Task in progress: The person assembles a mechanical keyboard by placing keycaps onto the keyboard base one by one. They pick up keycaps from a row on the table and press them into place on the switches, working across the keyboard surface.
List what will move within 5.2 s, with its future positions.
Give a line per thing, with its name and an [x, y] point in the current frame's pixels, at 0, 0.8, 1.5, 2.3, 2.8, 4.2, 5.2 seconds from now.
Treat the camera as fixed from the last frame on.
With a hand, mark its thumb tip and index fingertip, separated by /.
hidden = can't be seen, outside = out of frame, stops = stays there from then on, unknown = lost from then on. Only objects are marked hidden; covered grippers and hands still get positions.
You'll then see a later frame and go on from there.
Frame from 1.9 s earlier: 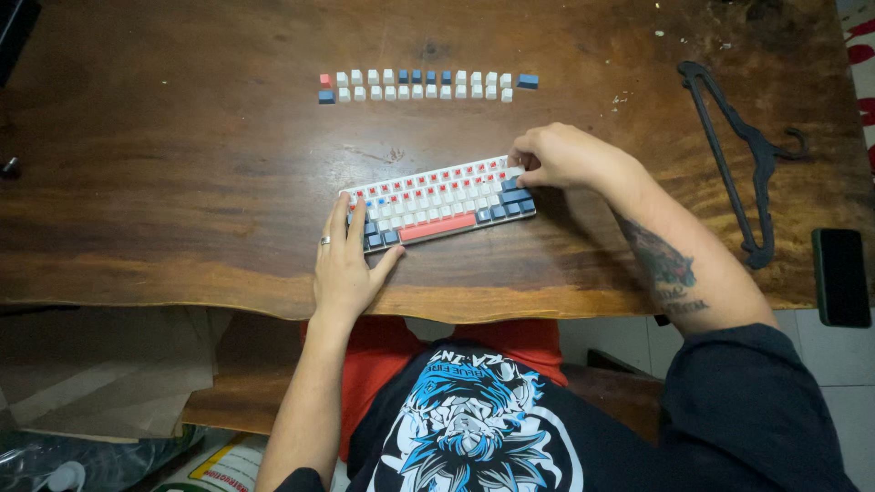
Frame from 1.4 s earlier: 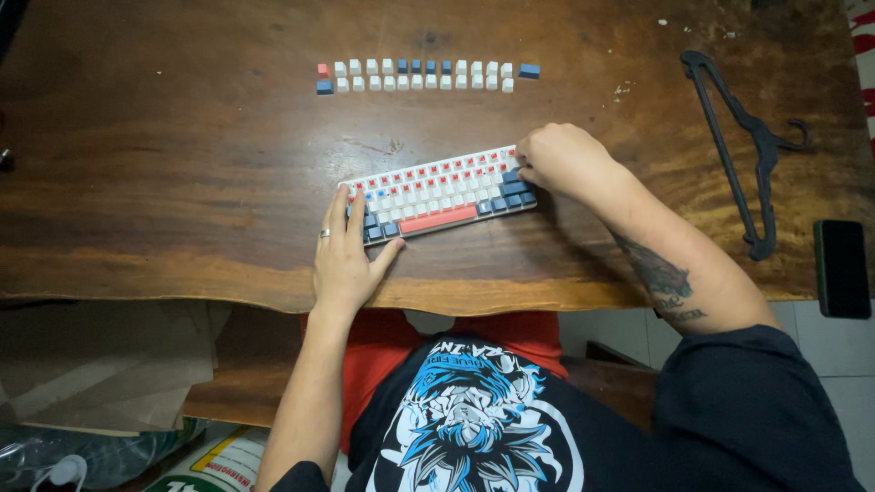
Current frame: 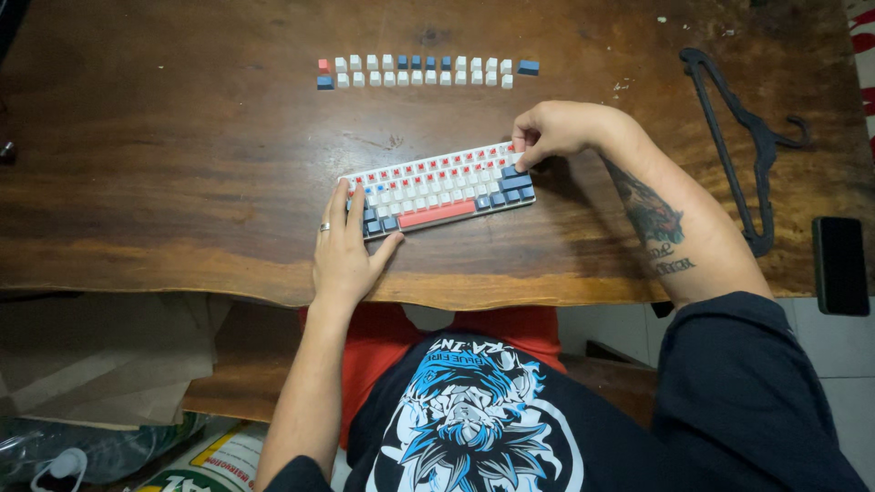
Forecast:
wide white keycap: [517, 157] [525, 81] [524, 74] [504, 80] stops
wide blue keycap: hidden hidden hidden [370, 202] [361, 207] [345, 206] [296, 99]
left hand: [400, 237]/[359, 188] [400, 234]/[359, 187] [398, 233]/[354, 184] [404, 236]/[363, 182] [361, 216]/[353, 203] [349, 210]/[342, 196] [293, 101]/[295, 91]
right hand: [523, 169]/[525, 157] [527, 85]/[537, 79] [522, 80]/[527, 69] [396, 203]/[394, 185] [369, 220]/[369, 198] [359, 209]/[358, 193] [352, 211]/[350, 172]

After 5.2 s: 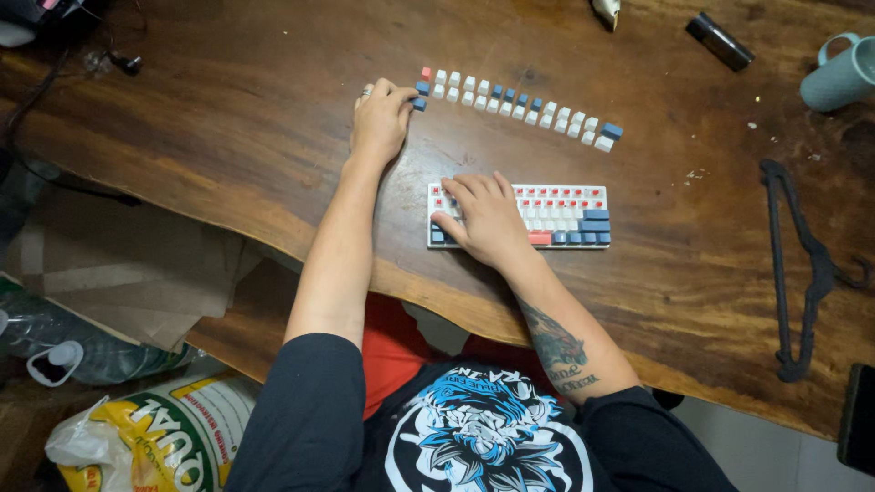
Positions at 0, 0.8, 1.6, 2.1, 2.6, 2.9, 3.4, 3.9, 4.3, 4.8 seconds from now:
white mechanical keyboard: [521, 216] [517, 234] [515, 224] stops
small white keycap: hidden [455, 222] [450, 210] [452, 209] [452, 209] [452, 208] [452, 207] [449, 204] [435, 141] [437, 105]
small white keycap: hidden [467, 221] [471, 209] [469, 210] [469, 209] [469, 209] [469, 207] [470, 208] [466, 147] [453, 115]
left hand: [410, 105]/[415, 96] [432, 189]/[430, 174] [457, 221]/[450, 209] [454, 221]/[442, 207] [456, 224]/[447, 208] [454, 222]/[447, 205] [456, 221]/[447, 204] [458, 209]/[450, 200] [437, 151]/[429, 139] [430, 103]/[427, 99]
right hand: [437, 218]/[446, 183] [473, 244]/[475, 211] [471, 220]/[476, 212] [472, 222]/[478, 208] [472, 221]/[479, 205] [468, 222]/[478, 204] [470, 221]/[481, 206] [473, 221]/[481, 206] [469, 153]/[479, 145] [456, 122]/[464, 113]

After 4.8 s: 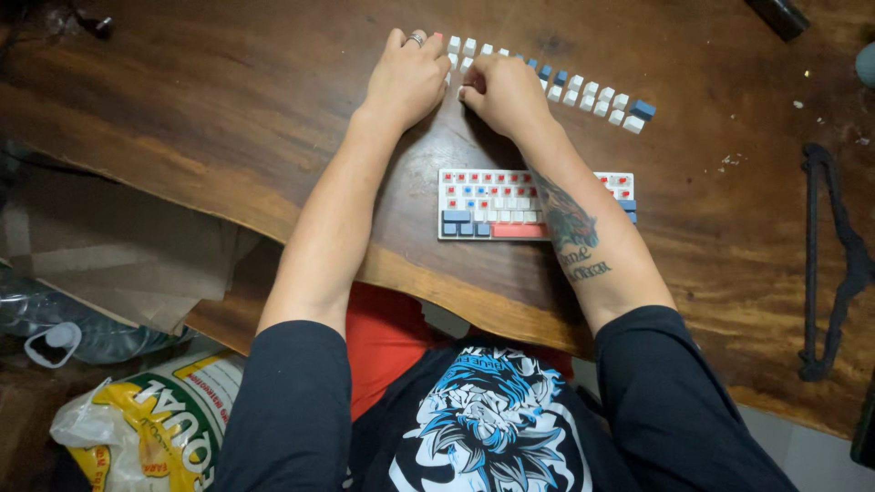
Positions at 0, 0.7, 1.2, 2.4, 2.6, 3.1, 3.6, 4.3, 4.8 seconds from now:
small white keycap: [496, 204] [496, 204] [496, 204] hidden hidden [502, 217] [502, 215] [508, 216] [511, 212]
left hand: [439, 76]/[436, 71] [442, 73]/[441, 73] [435, 101]/[431, 82] [494, 205]/[494, 195] [494, 208]/[494, 198] [487, 232]/[468, 173] [484, 244]/[452, 162] [451, 113]/[455, 89] [448, 103]/[466, 85]
right hand: [467, 96]/[476, 87] [462, 84]/[467, 74] [486, 85]/[493, 64] [514, 210]/[517, 196] [515, 209]/[516, 201] [504, 215]/[500, 199] [502, 210]/[505, 202] stops

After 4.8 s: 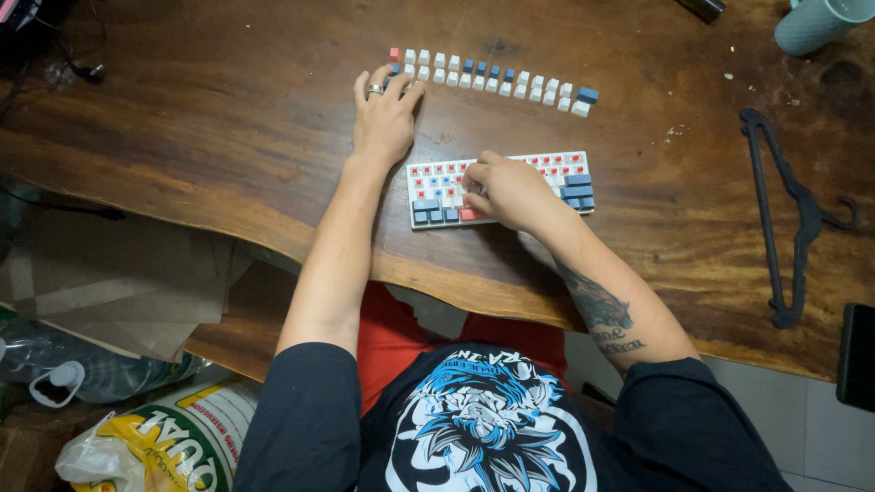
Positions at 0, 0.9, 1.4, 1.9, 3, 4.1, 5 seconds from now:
small white keycap: [466, 190] [468, 190] [465, 189] [462, 190] [460, 190] [459, 193] [457, 174]
left hand: [405, 104]/[420, 86] [455, 236]/[429, 175] [453, 229]/[450, 186] [452, 229]/[448, 186] [451, 229]/[448, 187] [449, 229]/[433, 174] [449, 229]/[429, 174]
right hand: [468, 200]/[473, 188] [469, 198]/[472, 185] [466, 198]/[470, 181] [463, 194]/[468, 178] [460, 193]/[467, 175] [460, 196]/[462, 187] [460, 174]/[458, 160]

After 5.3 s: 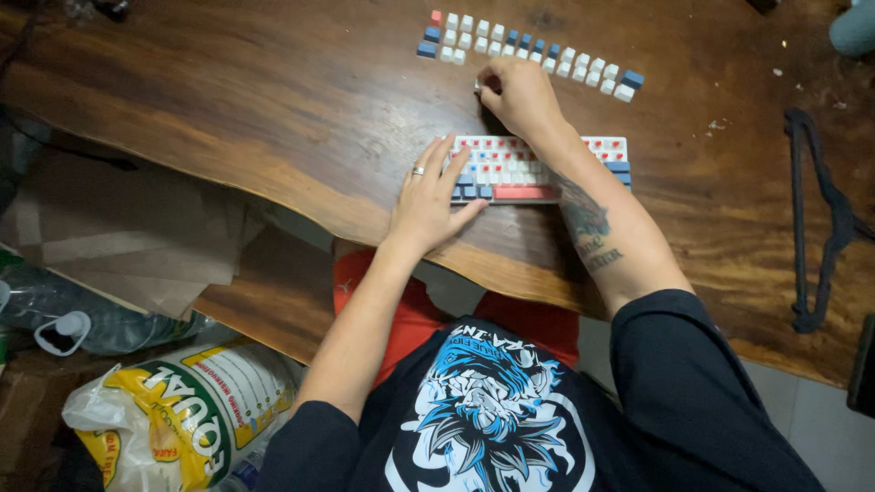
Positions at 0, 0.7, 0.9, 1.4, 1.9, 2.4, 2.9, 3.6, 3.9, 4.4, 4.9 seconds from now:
white mechanical keyboard: [536, 169] [534, 168] [533, 169] [533, 168] [532, 168] [534, 167] [543, 177] [554, 193] stops
small white keycap: [479, 87] [473, 61] [472, 60] [470, 57] [470, 58] [472, 57] [486, 69] stops
left hand: [481, 204]/[466, 148] [480, 204]/[464, 148] [480, 204]/[465, 148] [479, 203]/[464, 147] [479, 204]/[463, 149] [480, 204]/[464, 148] [487, 217]/[464, 143] [489, 228]/[474, 151] [490, 230]/[471, 149] [490, 232]/[472, 150] [513, 201]/[512, 188]
right hand: [484, 89]/[483, 77] [474, 67]/[481, 55] [474, 64]/[481, 53] [458, 64]/[469, 47] [454, 67]/[465, 48] [454, 66]/[467, 48] [531, 170]/[533, 149] [530, 198]/[534, 188] [532, 199]/[535, 189] [532, 199]/[535, 190] [539, 226]/[547, 185]

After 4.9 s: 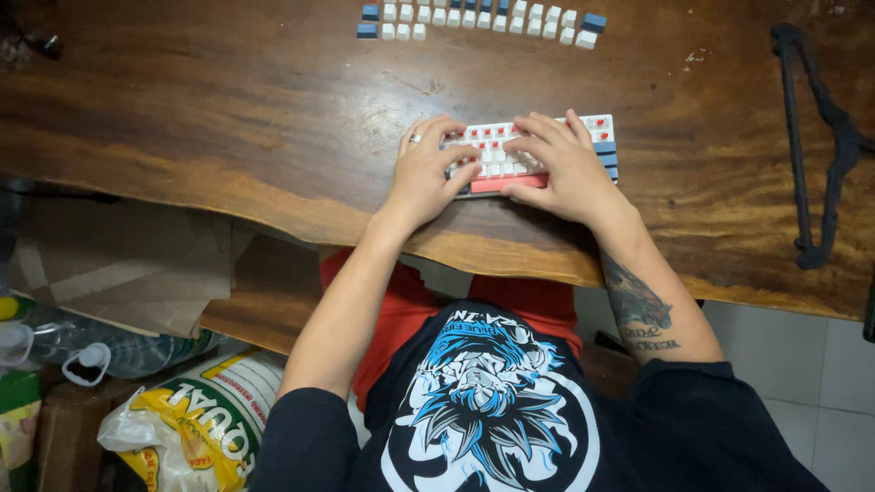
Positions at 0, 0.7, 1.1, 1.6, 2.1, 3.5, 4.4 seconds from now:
small white keycap: [485, 156] [486, 161] [485, 161] [483, 162] [483, 162] [440, 55] [438, 45]
left hand: [476, 172]/[474, 158] [484, 176]/[480, 163] [484, 175]/[479, 165] [484, 173]/[477, 163] [482, 173]/[479, 160] [439, 61]/[437, 48] [436, 49]/[439, 37]

